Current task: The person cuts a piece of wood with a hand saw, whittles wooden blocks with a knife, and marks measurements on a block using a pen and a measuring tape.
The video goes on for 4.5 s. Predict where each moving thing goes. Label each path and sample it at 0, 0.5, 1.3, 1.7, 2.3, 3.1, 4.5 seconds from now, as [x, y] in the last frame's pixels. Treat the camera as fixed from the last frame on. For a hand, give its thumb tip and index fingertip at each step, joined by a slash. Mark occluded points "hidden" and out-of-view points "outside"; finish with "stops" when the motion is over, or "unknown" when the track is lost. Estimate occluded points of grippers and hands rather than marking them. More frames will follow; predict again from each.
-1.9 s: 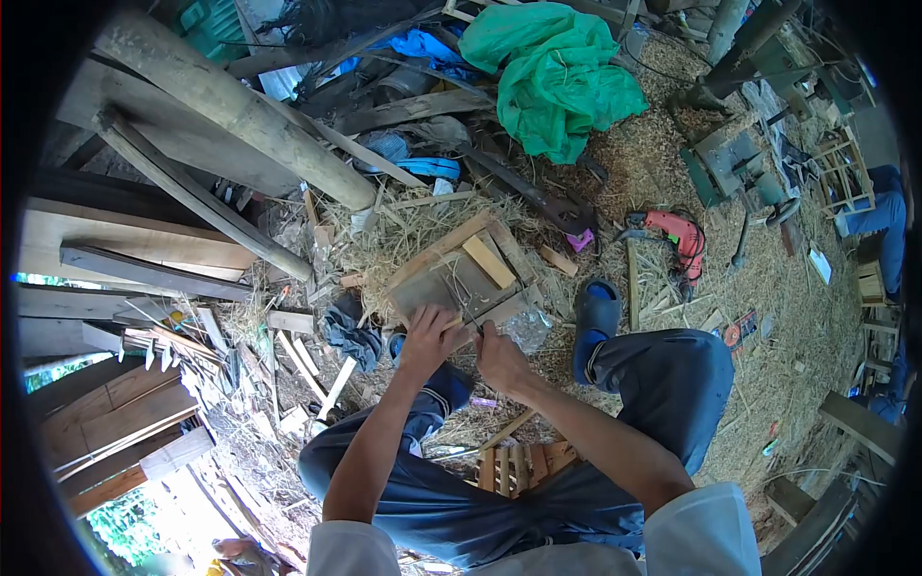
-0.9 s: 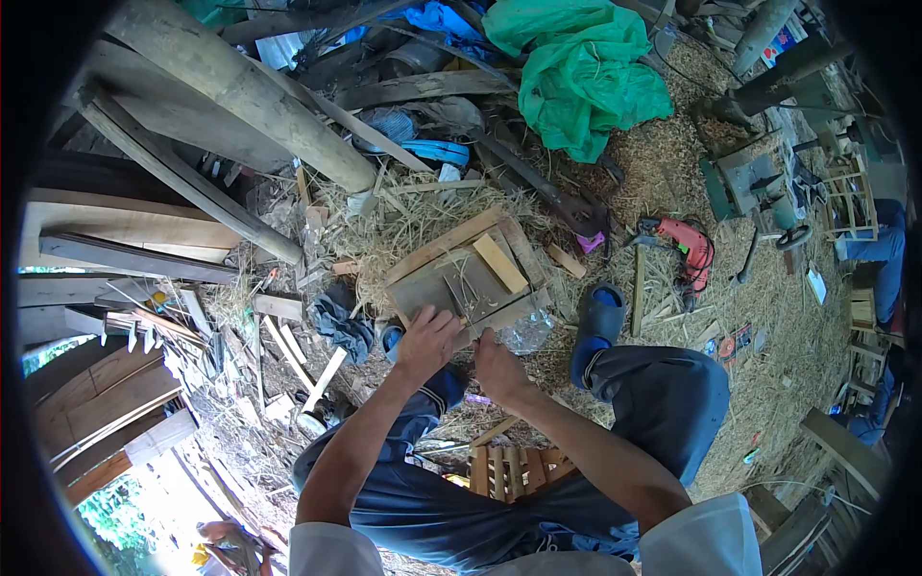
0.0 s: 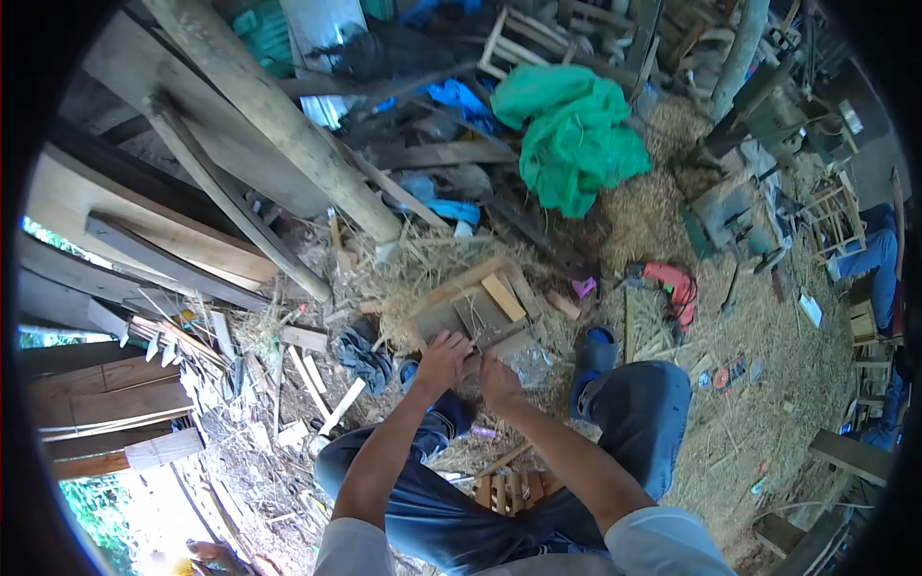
knife with black handle: [477, 347] [496, 225] [500, 204] [506, 217] [503, 222] [497, 216] [489, 357]
small pale wooden block: [464, 348] [414, 272] [441, 270] [439, 276] [444, 261] [450, 255] [423, 328]
left hand: [466, 354]/[465, 350] [428, 268]/[430, 264] [457, 273]/[429, 233] [454, 281]/[427, 247] [447, 270]/[431, 254] [445, 247]/[434, 225] [441, 336]/[431, 318]
right hand: [484, 362]/[489, 359] [501, 270]/[508, 272] [469, 264]/[474, 254] [475, 271]/[480, 257] [482, 272]/[482, 242] [475, 274]/[478, 249] [495, 375]/[502, 373]

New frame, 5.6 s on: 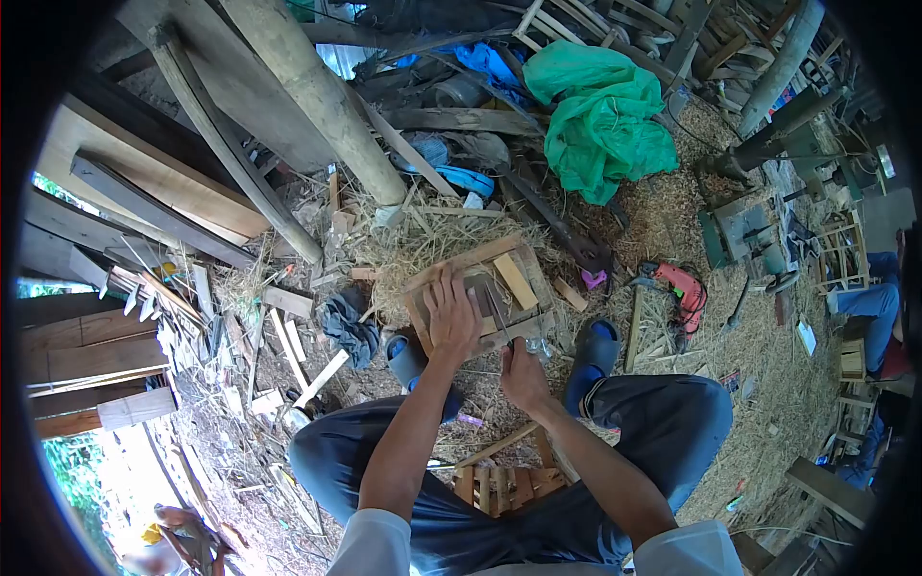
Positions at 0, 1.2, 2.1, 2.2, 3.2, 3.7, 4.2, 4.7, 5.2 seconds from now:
knife with black handle: [503, 328] [500, 330] [500, 333] [498, 331] [495, 327] [517, 320] [501, 319] [596, 210] [555, 271]
small pale wooden block: hidden [480, 321] [480, 318] [481, 318] [483, 317] [486, 343] [481, 340] [484, 272] [544, 262]
left hand: [470, 291]/[457, 268] [461, 282]/[447, 267] [463, 282]/[449, 267] [463, 283]/[449, 267] [464, 281]/[450, 266] [489, 331]/[486, 313] [470, 306]/[466, 316] [494, 270]/[507, 264] [570, 288]/[555, 246]
right hand: [507, 349]/[514, 352] [500, 353]/[509, 354] [498, 352]/[507, 352] [500, 348]/[508, 350] [497, 350]/[506, 345] [512, 332]/[518, 339] [484, 338]/[495, 331] [594, 248]/[593, 228] [583, 261]/[600, 257]

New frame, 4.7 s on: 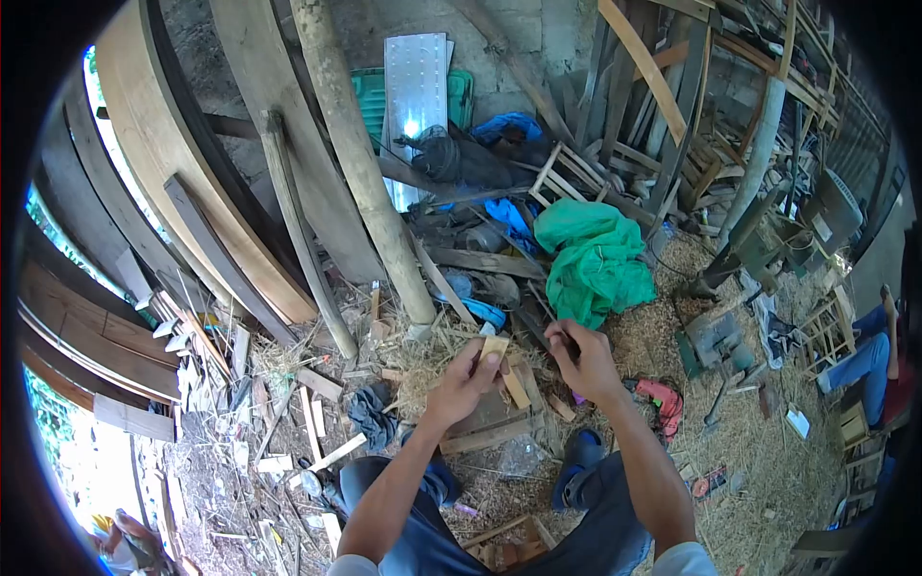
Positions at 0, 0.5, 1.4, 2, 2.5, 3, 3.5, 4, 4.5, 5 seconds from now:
knife with black handle: [555, 323] [531, 357] [535, 357] [531, 372] [529, 353] [550, 319] [524, 354] [557, 329] [531, 326] [569, 302]
small pale wooden block: [491, 354] [524, 349] [515, 351] [524, 357] [522, 348] [508, 349] [516, 349] [522, 367] [491, 336] [510, 342]
left hand: [496, 352]/[504, 353] [537, 362]/[531, 343] [531, 365]/[517, 342] [544, 377]/[527, 352] [539, 364]/[527, 344] [528, 361]/[514, 344] [538, 370]/[528, 344] [551, 373]/[536, 345] [480, 331]/[508, 336] [503, 326]/[508, 348]
right hand: [553, 344]/[553, 333] [547, 352]/[558, 350] [543, 348]/[549, 347] [537, 358]/[544, 349] [530, 345]/[540, 340] [558, 321]/[563, 324] [530, 344]/[537, 340] [572, 324]/[575, 328] [531, 326]/[544, 338] [520, 332]/[522, 335]

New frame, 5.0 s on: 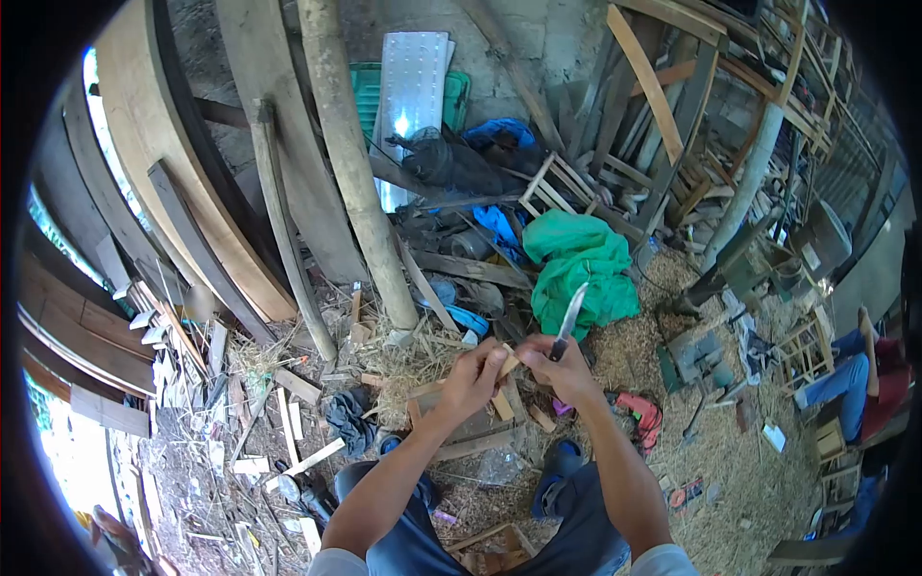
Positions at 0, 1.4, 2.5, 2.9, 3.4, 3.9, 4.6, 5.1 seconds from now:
knife with black handle: [568, 324] [518, 356] [556, 324] [547, 316] [523, 347] [504, 416] [496, 425] [495, 426]
small pale wooden block: [506, 361] [508, 351] [521, 383] [488, 349] [481, 385] [465, 420] [463, 413] [477, 420]
left hand: [500, 346]/[502, 366] [511, 342]/[512, 357] [532, 390]/[526, 367] [499, 355]/[490, 331] [488, 389]/[488, 375] [464, 423]/[464, 407] [465, 422]/[463, 407] [478, 425]/[478, 419]
right hand: [518, 353]/[517, 354] [532, 355]/[536, 352] [557, 332]/[563, 338] [543, 332]/[549, 334] [525, 368]/[531, 365] [502, 427]/[508, 423] [495, 438]/[500, 438] [495, 436]/[499, 439]

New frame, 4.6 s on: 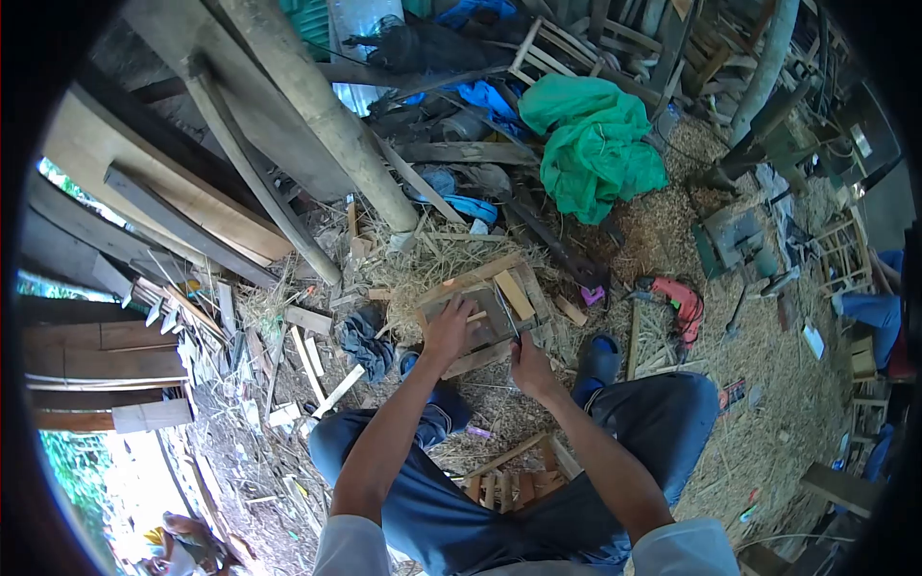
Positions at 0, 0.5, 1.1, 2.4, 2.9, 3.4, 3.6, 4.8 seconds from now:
small pale wooden block: [473, 318] [490, 325] [490, 327] [492, 323] [492, 323] [491, 325] [492, 328] [484, 315]
left hand: [476, 329]/[472, 311] [492, 331]/[491, 323] [482, 335]/[488, 326] [488, 329]/[487, 323] [482, 330]/[487, 320] [482, 333]/[485, 325] [481, 332]/[485, 324] [488, 326]/[483, 306]

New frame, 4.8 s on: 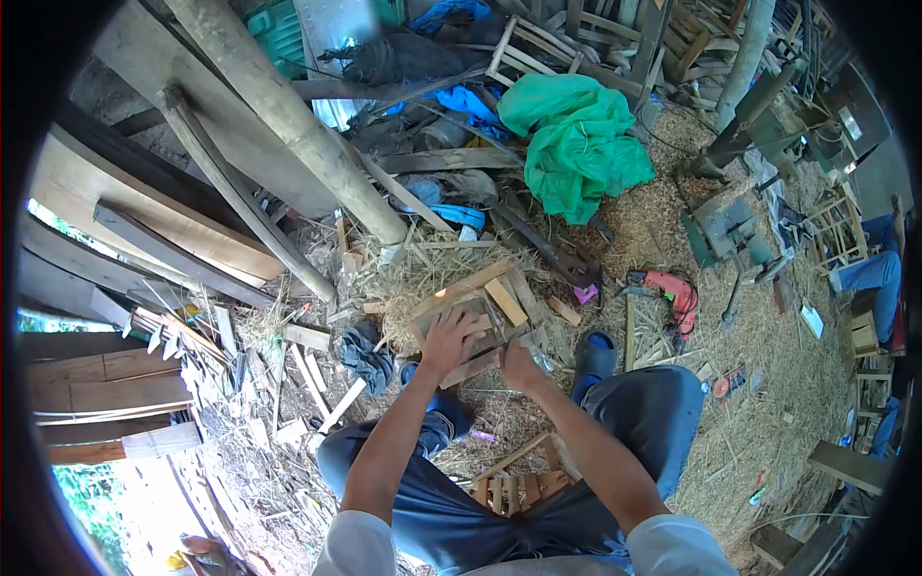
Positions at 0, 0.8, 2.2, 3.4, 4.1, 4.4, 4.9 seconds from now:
knife with black handle: [500, 337] [505, 358] [550, 333] [509, 341] [535, 235] [506, 280] [519, 252]
small pale wooden block: [477, 325] [482, 334] [480, 318] [499, 323] [418, 289] [475, 301] [483, 284]
left hand: [481, 336]/[474, 317] [481, 342]/[479, 335] [513, 340]/[482, 283] [507, 351]/[492, 309] [370, 267]/[436, 263] [471, 291]/[496, 279] [482, 292]/[495, 276]
right hand: [500, 349]/[510, 348] [511, 371]/[518, 373] [525, 306]/[555, 326] [525, 281]/[544, 309] [534, 244]/[544, 247] [514, 258]/[531, 266] [534, 261]/[543, 258]

